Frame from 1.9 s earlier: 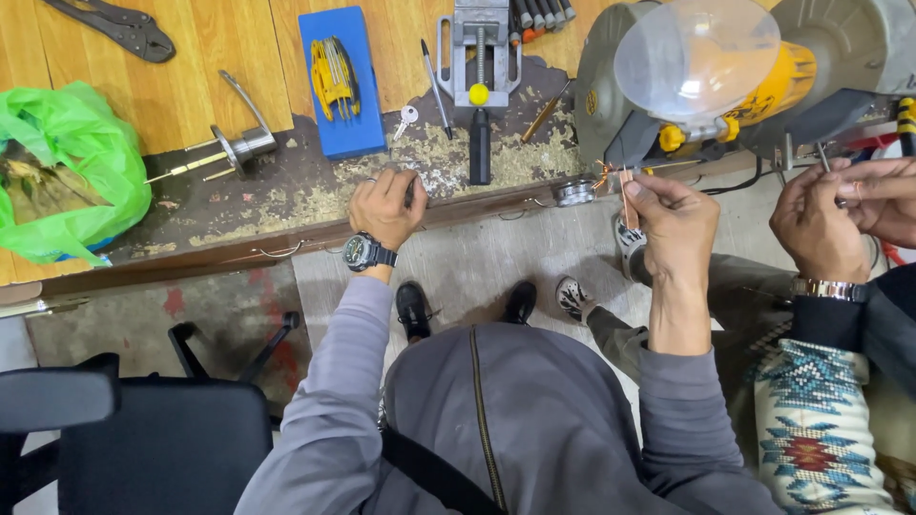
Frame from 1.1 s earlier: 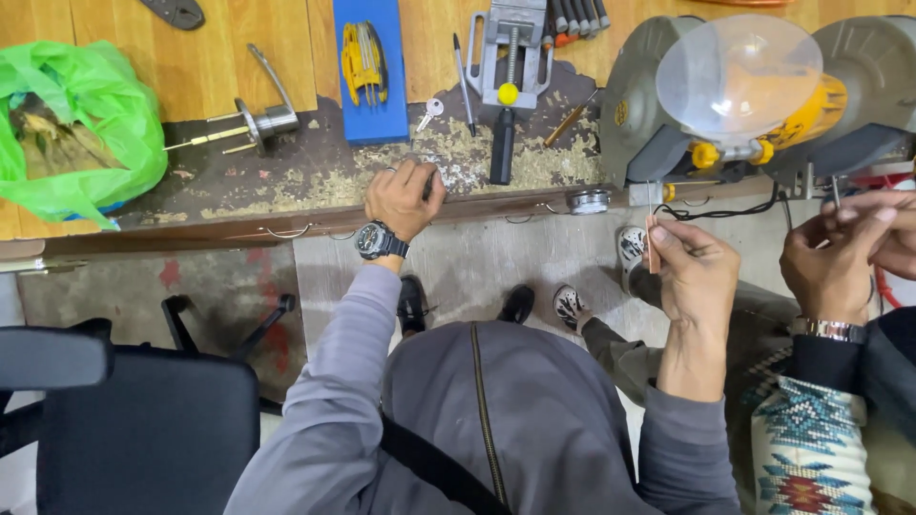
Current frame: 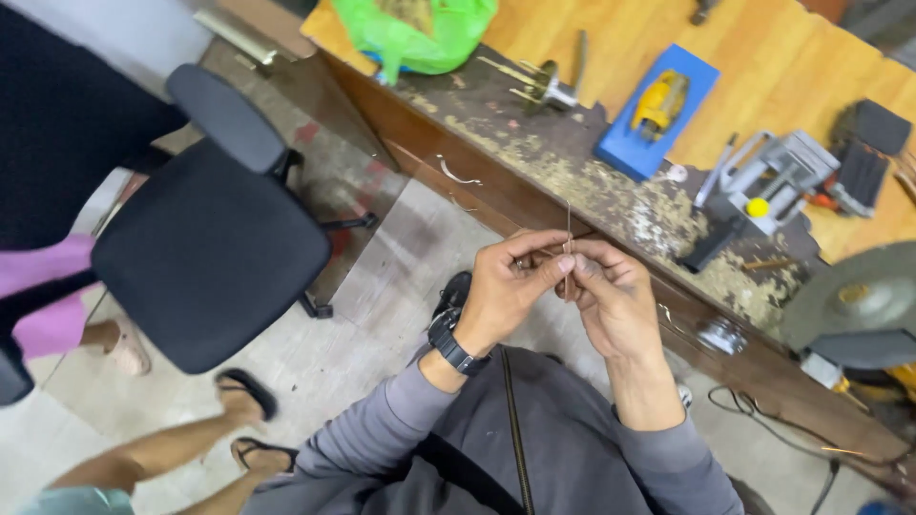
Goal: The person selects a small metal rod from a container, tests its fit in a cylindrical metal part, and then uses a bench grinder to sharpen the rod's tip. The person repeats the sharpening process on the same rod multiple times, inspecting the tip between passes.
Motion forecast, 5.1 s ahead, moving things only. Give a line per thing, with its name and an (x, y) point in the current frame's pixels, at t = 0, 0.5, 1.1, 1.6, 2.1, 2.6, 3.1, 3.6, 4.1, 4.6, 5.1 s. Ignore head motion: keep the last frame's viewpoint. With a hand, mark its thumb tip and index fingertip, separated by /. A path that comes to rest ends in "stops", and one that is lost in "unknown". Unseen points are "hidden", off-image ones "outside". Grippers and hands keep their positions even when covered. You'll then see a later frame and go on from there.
thin metal rod with flat copper-colored handle: (568, 257) (511, 263) (632, 281) (694, 374) (813, 371) (805, 364) (803, 366) (786, 371) (808, 377) (804, 376) (778, 397)
left hand: (570, 262)/(566, 234) (503, 255)/(524, 246) (623, 277)/(641, 274) (710, 360)/(697, 374) (650, 193)/(651, 189) (625, 197)/(624, 195) (627, 196)/(627, 195) (624, 197)/(624, 195) (627, 198)/(626, 197) stops
right hand: (577, 260)/(569, 247) (508, 275)/(516, 261) (645, 282)/(660, 271) (716, 377)/(713, 366) (812, 373)/(825, 368) (805, 365)/(820, 362) (799, 368)/(813, 366) (782, 374)/(796, 371) (817, 381)/(824, 377) (810, 382)/(814, 376) (779, 405)/(791, 405)

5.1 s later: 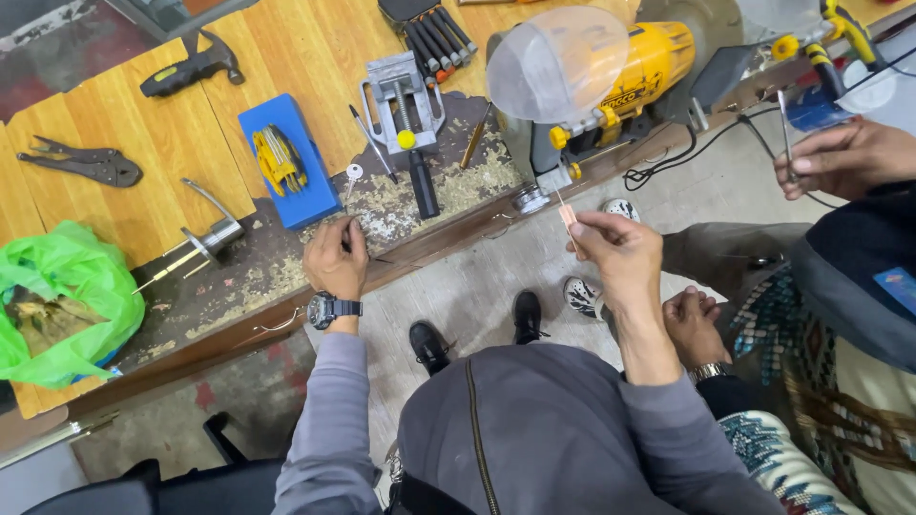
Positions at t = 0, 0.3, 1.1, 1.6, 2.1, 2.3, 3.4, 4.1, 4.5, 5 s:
thin metal rod with flat copper-colored handle: (568, 219) (552, 187) (562, 194) (571, 204) (522, 238) (471, 259) (441, 294) (437, 298) (477, 294) (568, 216)
left hand: (354, 221)/(352, 222) (355, 222)/(353, 223) (355, 222)/(354, 223) (356, 221)/(354, 223) (387, 233)/(389, 223) (468, 274)/(473, 256) (427, 311)/(456, 279) (417, 297)/(452, 308) (464, 280)/(490, 287) (472, 239)/(462, 225)
right hand: (574, 224)/(581, 212) (557, 194)/(561, 180) (569, 195)/(587, 195) (581, 205)/(600, 205) (530, 255)/(546, 241) (485, 268)/(489, 263) (456, 308)/(458, 302) (462, 317)/(467, 291) (478, 301)/(477, 267) (570, 214)/(568, 202)

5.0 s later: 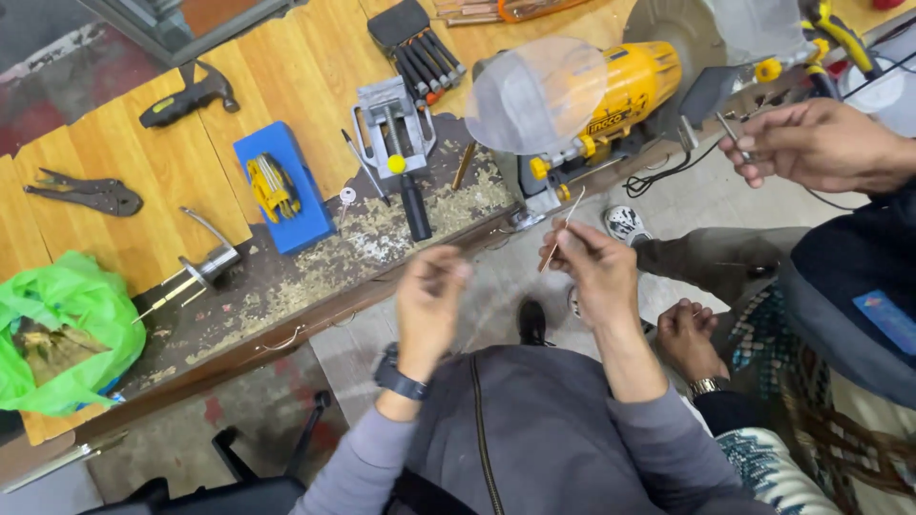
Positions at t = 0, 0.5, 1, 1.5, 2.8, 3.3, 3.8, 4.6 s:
thin metal rod with flat copper-colored handle: (558, 236) (557, 200) (551, 203) (548, 205) (549, 235) (548, 234) (532, 222) (548, 199)
left hand: (463, 262)/(453, 248) (361, 239)/(357, 237) (360, 241)/(359, 241) (359, 243)/(358, 242) (347, 239)/(348, 238) unknown
right hand: (560, 234)/(559, 221) (557, 199)/(567, 184) (550, 197)/(559, 184) (548, 196)/(556, 183) (542, 232)/(549, 218) (548, 242)/(549, 238) (551, 232)/(543, 227) (550, 207)/(554, 198)

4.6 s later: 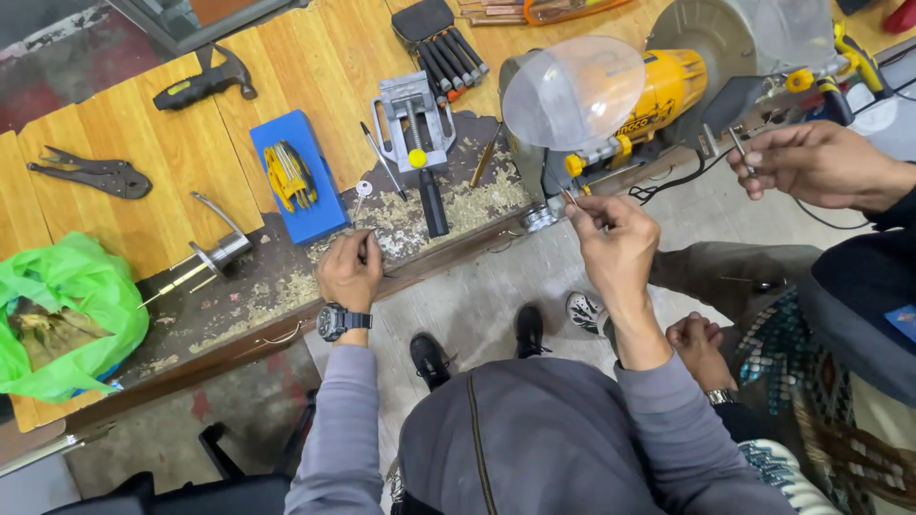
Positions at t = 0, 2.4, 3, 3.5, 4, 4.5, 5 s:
thin metal rod with flat copper-colored handle: (571, 202) (579, 271) (578, 213) (576, 209) (575, 209) (577, 217) (578, 246)
right hand: (572, 210)/(577, 201) (578, 275)/(576, 262) (581, 217)/(587, 202) (581, 213)/(584, 197) (579, 215)/(583, 197) (581, 227)/(587, 210) (585, 252)/(588, 238)

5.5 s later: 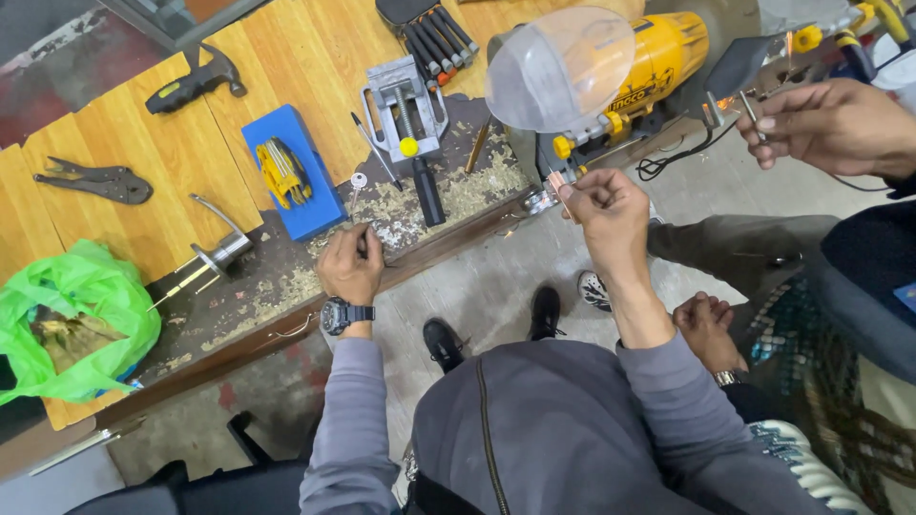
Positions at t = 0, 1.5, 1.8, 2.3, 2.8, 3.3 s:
thin metal rod with flat copper-colored handle: (558, 186) (573, 211) (569, 207) (562, 185) stops
right hand: (567, 192)/(577, 185) (582, 216)/(604, 220) (575, 210)/(598, 212) (569, 186)/(594, 190) stops

